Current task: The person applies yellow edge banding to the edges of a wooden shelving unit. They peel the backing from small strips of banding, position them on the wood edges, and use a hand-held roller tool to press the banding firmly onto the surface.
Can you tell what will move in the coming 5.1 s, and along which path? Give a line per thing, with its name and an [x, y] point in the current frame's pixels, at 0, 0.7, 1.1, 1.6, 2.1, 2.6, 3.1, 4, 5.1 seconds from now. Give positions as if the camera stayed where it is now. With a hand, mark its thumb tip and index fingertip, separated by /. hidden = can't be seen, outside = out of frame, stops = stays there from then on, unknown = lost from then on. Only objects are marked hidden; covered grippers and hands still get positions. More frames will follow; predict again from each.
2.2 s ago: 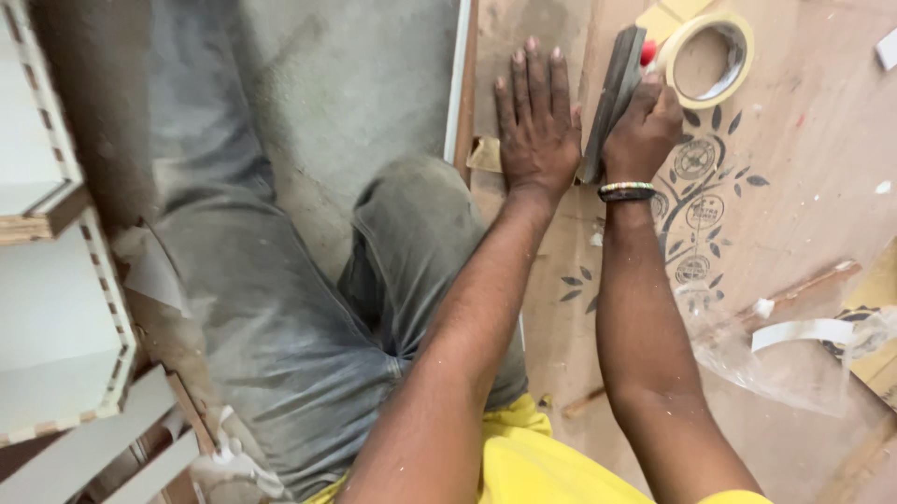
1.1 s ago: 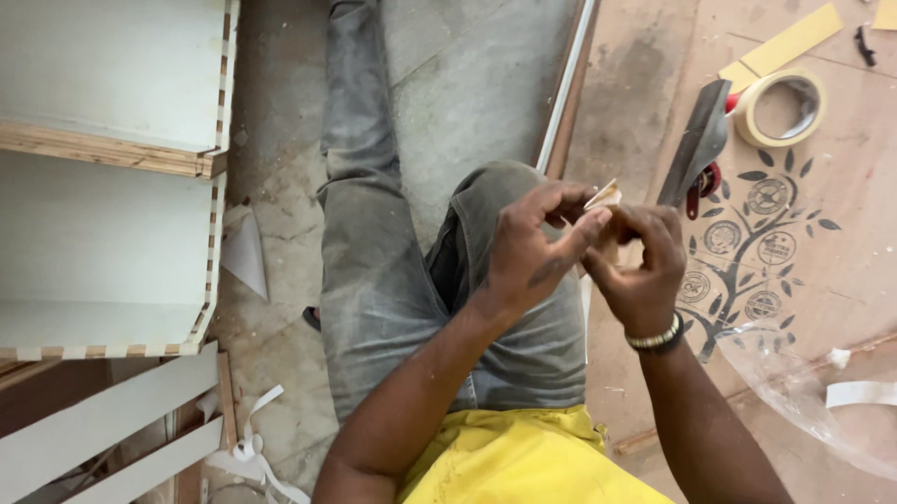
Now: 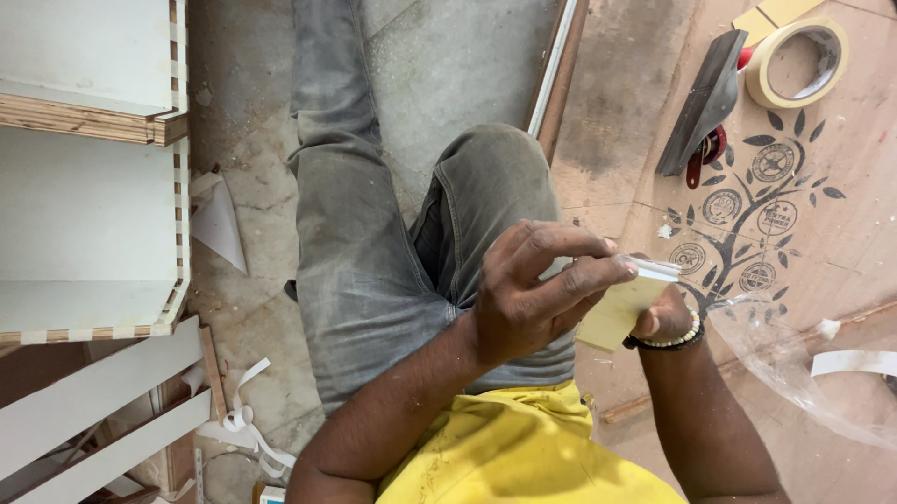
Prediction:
gold and white edge banding strip: [625, 301] [625, 299] [616, 246] [601, 210] [608, 213] [578, 65] outside outside [429, 21]
left hand: [620, 280]/[629, 270] [617, 280]/[620, 271] [624, 269]/[608, 227] [570, 205]/[565, 169] [543, 255]/[547, 202] [543, 152]/outside [505, 14]/outside [465, 55]/outside [512, 79]/outside
right hand: [649, 324]/[596, 280] [636, 337]/[593, 280] [598, 286]/[596, 231] [581, 236]/[621, 176] [678, 200]/[687, 161] [618, 62]/outside outside [507, 17]/outside [540, 68]/outside

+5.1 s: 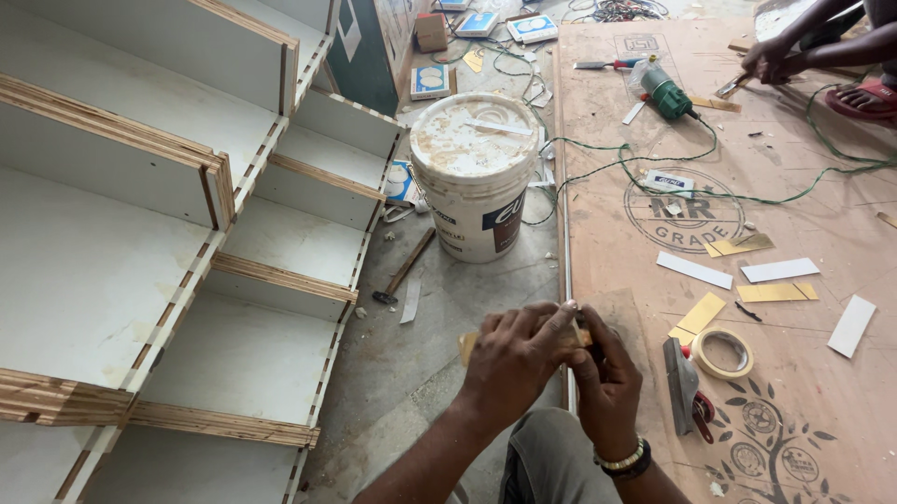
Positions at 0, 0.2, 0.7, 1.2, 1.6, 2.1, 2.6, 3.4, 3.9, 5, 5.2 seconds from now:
gold and white edge banding strip: [530, 342] [522, 333] [505, 322] [506, 327] [532, 331] [531, 330] [523, 328] [538, 329] [541, 335] [586, 351] [586, 347]
left hand: [569, 354]/[570, 304] [574, 352]/[569, 303] [550, 335]/[553, 288] [555, 337]/[557, 292] [573, 344]/[570, 297] [572, 343]/[565, 295] [567, 336]/[553, 289] [577, 344]/[567, 298] [582, 353]/[577, 312] [592, 369]/[574, 350] [590, 365]/[575, 350]
right hand: [576, 353]/[589, 314] [577, 349]/[588, 311] [630, 327]/[624, 326] outside [574, 340]/[592, 282] [564, 352]/[585, 296] [568, 368]/[584, 310] [590, 344]/[590, 311] [590, 335]/[580, 323] [644, 327]/[604, 304] [637, 326]/[615, 308]

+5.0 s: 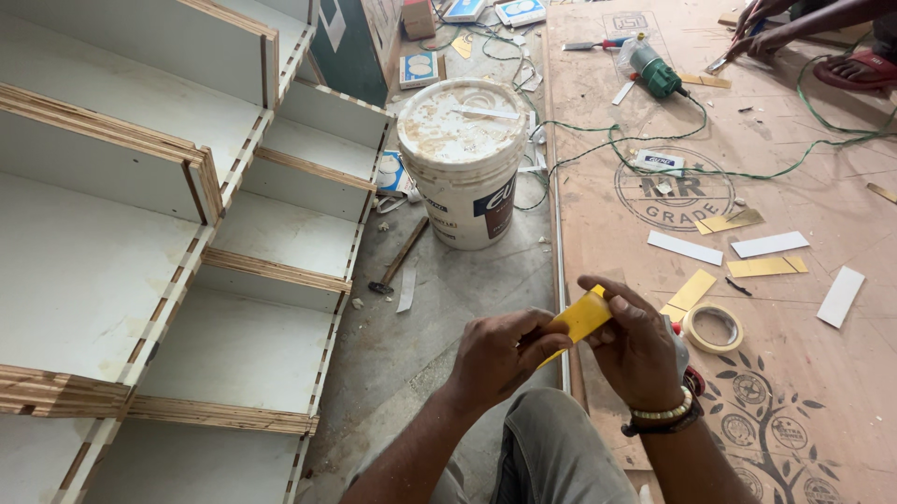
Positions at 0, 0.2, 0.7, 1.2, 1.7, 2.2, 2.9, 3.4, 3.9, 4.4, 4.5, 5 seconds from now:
gold and white edge banding strip: [568, 326] [568, 323] [572, 340] [575, 326] [556, 305] [571, 320] [556, 328] [553, 336] [550, 339] [546, 327] [548, 326] [544, 320]
left hand: [572, 343]/[555, 326] [570, 339]/[557, 325] [573, 348]/[556, 341] [570, 342]/[556, 331] [545, 320]/[537, 311] [566, 337]/[553, 323] [568, 347]/[561, 297] [571, 356]/[567, 304] [572, 357]/[569, 306] [565, 348]/[557, 297] [565, 347]/[557, 297] [559, 339]/[547, 290]
right hand: [624, 300]/[586, 280] [618, 300]/[597, 284] [619, 306]/[607, 291] [619, 302]/[611, 298] [630, 304]/[619, 323] [614, 288]/[591, 290] [594, 302]/[589, 291] [580, 311]/[599, 306] [583, 310]/[601, 309] [585, 316]/[602, 323] [586, 317]/[601, 323] [578, 327]/[582, 298]

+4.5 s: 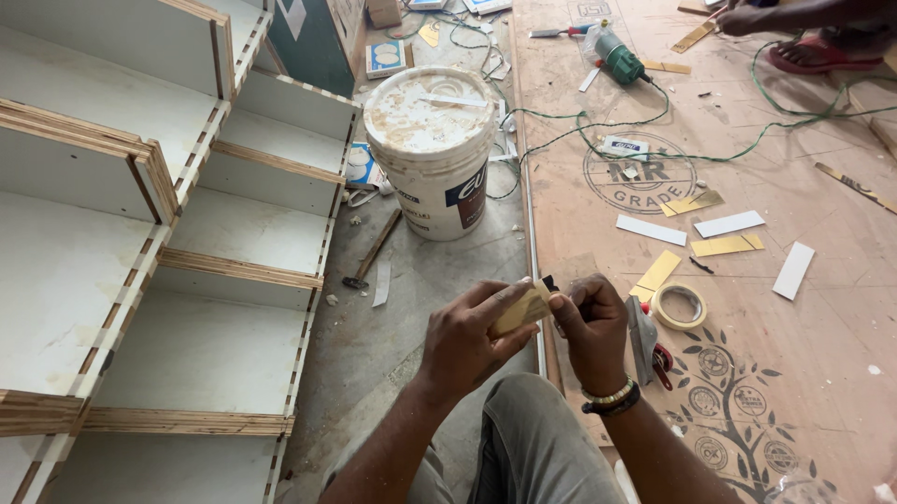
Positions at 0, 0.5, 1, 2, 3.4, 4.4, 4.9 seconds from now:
gold and white edge banding strip: [519, 311] [515, 305] [525, 338] [450, 350] outside hidden hidden
left hand: [536, 331]/[526, 281] [530, 323]/[517, 276] [528, 352]/[520, 333] [458, 348]/[452, 350] outside unknown
right hand: [556, 300]/[571, 306] [549, 311]/[552, 283] [556, 366]/[565, 337] [557, 404]/[562, 367] outside unknown

